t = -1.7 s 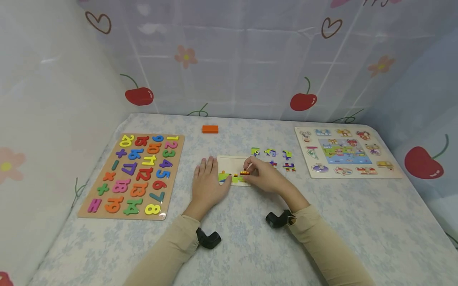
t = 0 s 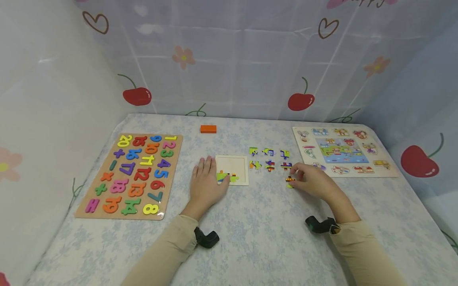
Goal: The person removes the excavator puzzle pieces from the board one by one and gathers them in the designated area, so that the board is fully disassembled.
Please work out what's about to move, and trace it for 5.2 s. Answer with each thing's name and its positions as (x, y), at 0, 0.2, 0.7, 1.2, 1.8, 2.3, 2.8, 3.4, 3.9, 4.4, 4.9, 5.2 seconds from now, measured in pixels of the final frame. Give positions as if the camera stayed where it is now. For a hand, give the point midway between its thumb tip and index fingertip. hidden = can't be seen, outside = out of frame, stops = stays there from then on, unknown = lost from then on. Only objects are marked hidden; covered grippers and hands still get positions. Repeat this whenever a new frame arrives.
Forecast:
green puzzle edge piece with dark red marks: (233, 177) (233, 177) (233, 177) (233, 177) (233, 176) (264, 179) (272, 180) stops
right hand: (292, 180) (285, 178) (256, 175) (234, 178) (238, 176) (269, 180) (277, 180) (273, 177) (264, 170) (251, 169) (233, 169) (224, 173)

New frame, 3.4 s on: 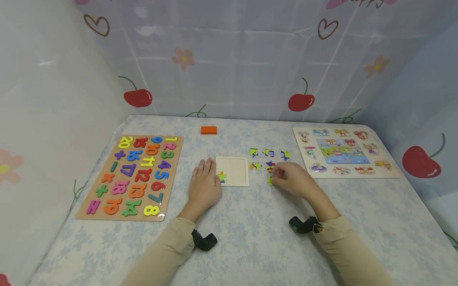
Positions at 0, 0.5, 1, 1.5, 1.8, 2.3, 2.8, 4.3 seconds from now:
green puzzle corner piece with blue and orange marks: (223, 177) (223, 177) (223, 177) (223, 177) (223, 177) (221, 177) (242, 168) (256, 180)
right hand: (273, 178) (264, 171) (251, 169) (233, 170) (224, 174) (223, 175) (244, 167) (257, 179)

